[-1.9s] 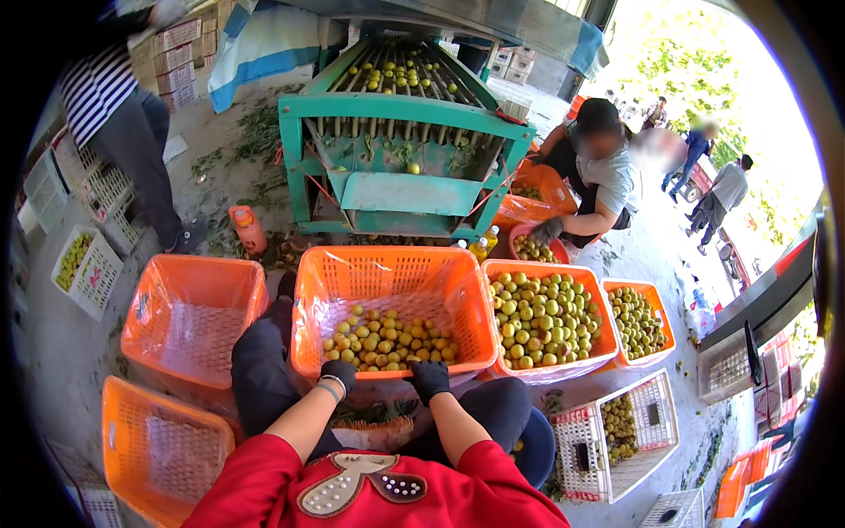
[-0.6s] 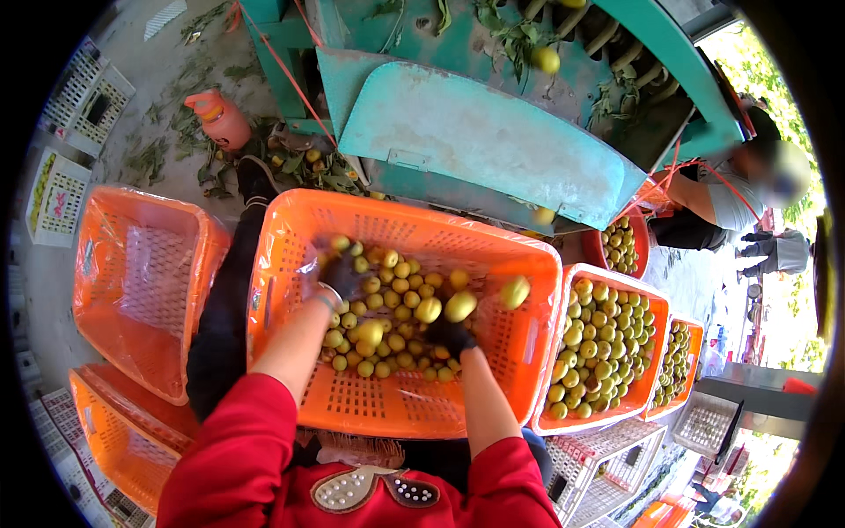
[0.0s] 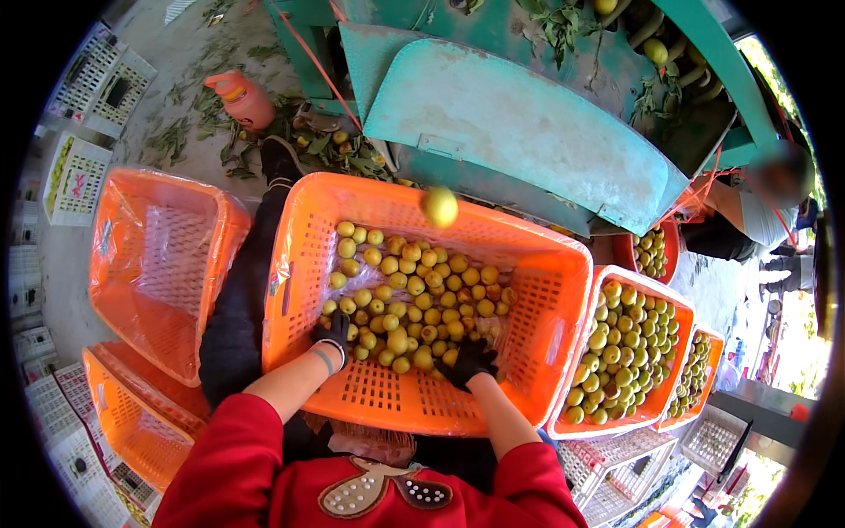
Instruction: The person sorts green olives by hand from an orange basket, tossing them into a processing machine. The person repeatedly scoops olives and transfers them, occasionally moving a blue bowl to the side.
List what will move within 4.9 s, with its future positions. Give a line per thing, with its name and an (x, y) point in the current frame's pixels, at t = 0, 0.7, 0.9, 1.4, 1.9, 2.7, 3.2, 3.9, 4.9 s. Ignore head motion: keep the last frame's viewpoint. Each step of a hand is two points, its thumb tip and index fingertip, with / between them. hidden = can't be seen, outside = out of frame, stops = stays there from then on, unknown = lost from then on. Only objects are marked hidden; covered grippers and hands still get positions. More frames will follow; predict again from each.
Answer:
handful of green olives: hidden hidden hidden hidden (424, 307) (336, 365) (374, 345) (361, 380) hidden
handful of yellowish olives: hidden hidden hidden (435, 360) (446, 374) (445, 336) (515, 300) (469, 371) hidden
left hand: (341, 348)/(350, 324) (358, 305)/(360, 301) (352, 322)/(348, 322) (369, 258)/(377, 249) (422, 319)/(419, 298) (368, 352)/(356, 372) (381, 357)/(375, 339) (382, 379)/(395, 370) (418, 319)/(422, 295)
right hand: (439, 362)/(470, 331) (479, 293)/(485, 283) (461, 282)/(474, 268) (435, 367)/(445, 352) (434, 376)/(450, 369) (434, 349)/(446, 330) (500, 277)/(500, 278) (482, 356)/(454, 340) (494, 451)/(491, 438)

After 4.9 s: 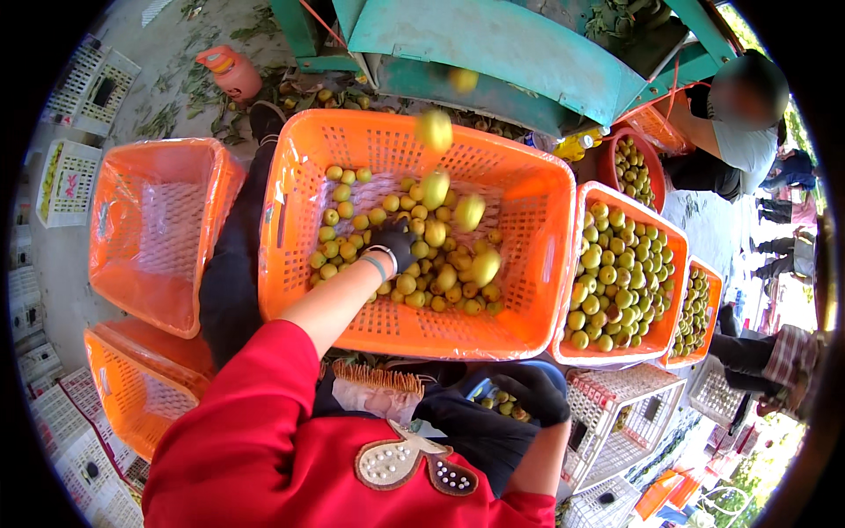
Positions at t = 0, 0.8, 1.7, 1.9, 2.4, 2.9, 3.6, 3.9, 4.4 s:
handful of green olives: hidden (412, 312) hidden hidden (370, 259) (344, 287) (499, 395) hidden hidden
handful of yellowish olives: hidden hidden (469, 302) (444, 291) (429, 312) (437, 312) (546, 402) hidden hidden
left hand: (413, 255)/(415, 233) (416, 303)/(413, 300) (414, 250)/(412, 233) (392, 260)/(387, 246) (372, 272)/(370, 250) (370, 281)/(364, 274) (510, 396)/(514, 397) (502, 424)/(504, 424) (415, 310)/(415, 286)
right hand: (500, 378)/(496, 367) (435, 279)/(436, 269) (467, 310)/(472, 291) (436, 303)/(442, 280) (419, 327)/(426, 313) (429, 318)/(439, 311) (563, 389)/(536, 378) (525, 404)/(526, 406) (479, 324)/(473, 319)

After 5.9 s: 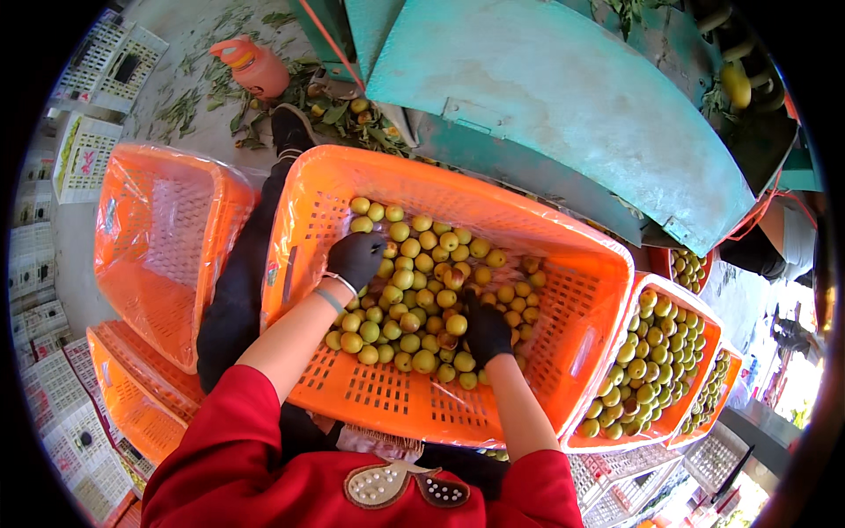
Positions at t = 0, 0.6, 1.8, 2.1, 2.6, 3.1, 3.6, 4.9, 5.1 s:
handful of green olives: hidden hidden (368, 386) (354, 365) (353, 363) (370, 379) (531, 504) hidden hidden
handful of yellowish olives: hidden hidden hidden (491, 373) (515, 317) (484, 396) (599, 487) hidden hidden
left hand: (383, 249)/(381, 250) (467, 263)/(471, 258) (401, 387)/(395, 381) (374, 340)/(377, 370) (384, 351)/(380, 365) (397, 365)/(398, 385) (556, 473)/(554, 481) (485, 342)/(494, 325) (478, 342)/(476, 328)
right hand: (472, 325)/(473, 302) (533, 303)/(535, 298) (480, 331)/(484, 318) (482, 380)/(492, 360) (499, 331)/(516, 308) (488, 415)/(491, 385) (588, 488)/(596, 476) (632, 501)/(639, 508) (594, 434)/(606, 422)

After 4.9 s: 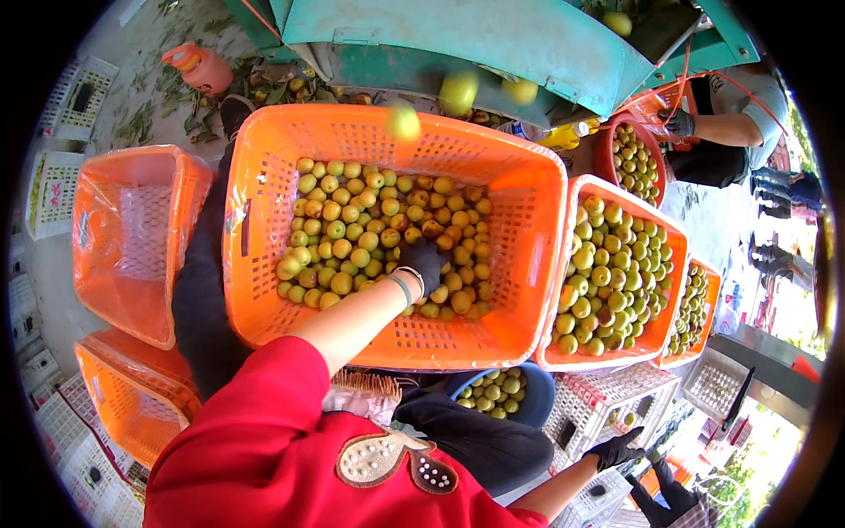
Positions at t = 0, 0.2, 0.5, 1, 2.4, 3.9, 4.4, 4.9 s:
handful of green olives: hidden hidden (370, 292) (305, 266) (322, 320) (278, 230) (284, 238) (295, 244)
handful of yellowish olives: hidden hidden hidden hidden hidden hidden (420, 288) (439, 251)
left hand: (438, 273)/(445, 257) (435, 279)/(432, 267) (375, 303)/(372, 281) (316, 281)/(307, 273) (348, 310)/(359, 324) (274, 192)/(289, 212) (281, 198)/(298, 220) (293, 203)/(310, 225)
right hand: (635, 417)/(646, 425) (570, 346)/(580, 332) (435, 294)/(438, 257) (463, 312)/(458, 289) (376, 267)/(392, 234) (372, 245)/(394, 220) (403, 298)/(427, 280) (421, 254)/(436, 238)

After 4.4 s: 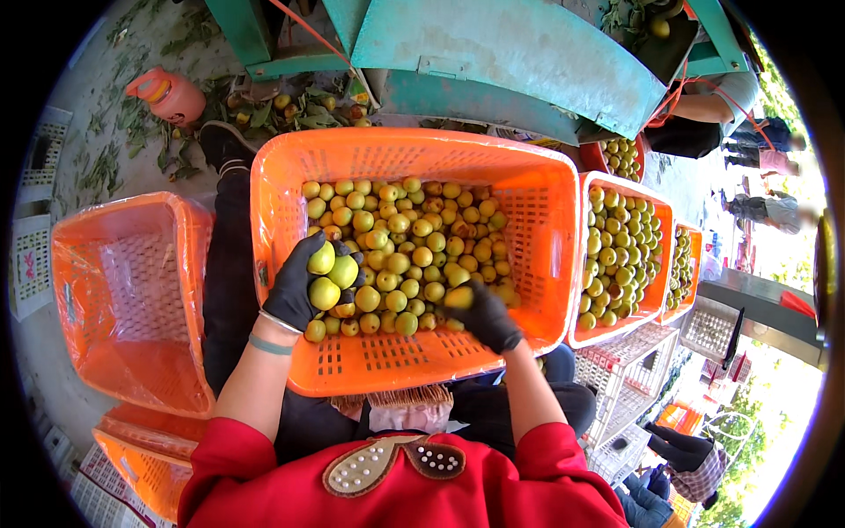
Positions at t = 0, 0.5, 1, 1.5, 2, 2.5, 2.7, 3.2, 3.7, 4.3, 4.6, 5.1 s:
handful of green olives: (330, 275) (341, 278) (359, 284) (384, 326) (549, 401) hidden hidden hidden hidden hidden hidden hidden
handful of yellowish olives: (458, 298) (463, 258) (477, 282) (491, 331) (569, 385) hidden hidden hidden hidden hidden hidden hidden
handful of green olives: hidden hidden hidden hidden hidden hidden hidden (362, 338) (353, 322) (342, 301) (419, 241) (367, 314)
left hand: (320, 231)/(342, 252) (333, 235)/(353, 256) (354, 243)/(370, 263) (381, 277)/(414, 317) (543, 412)/(550, 400) (373, 296)/(365, 275) (375, 321)/(366, 304) (371, 354)/(357, 339) (426, 314)/(437, 292) (361, 312)/(341, 300) (425, 254)/(420, 228) (384, 329)/(382, 304)
right hand: (445, 311)/(461, 289) (449, 264)/(457, 245) (452, 276)/(458, 267) (516, 310)/(464, 308) (569, 373)/(565, 366) (492, 355)/(486, 342) (474, 322)/(477, 303) (432, 331)/(445, 306) (449, 307)/(450, 305) (442, 298)/(448, 293) (467, 300)/(465, 295) (487, 276)/(492, 261)

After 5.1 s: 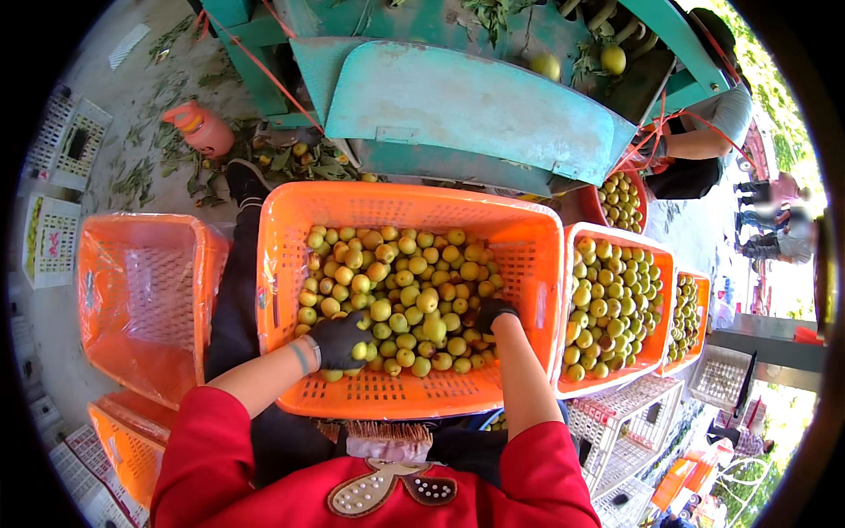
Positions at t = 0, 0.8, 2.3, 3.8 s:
left hand: (370, 365)/(371, 342) (367, 328)/(377, 349) (357, 379)/(352, 366) (337, 397)/(336, 376)
right hand: (478, 324)/(485, 310) (445, 287)/(457, 270) (390, 396)/(412, 358) (458, 387)/(460, 375)

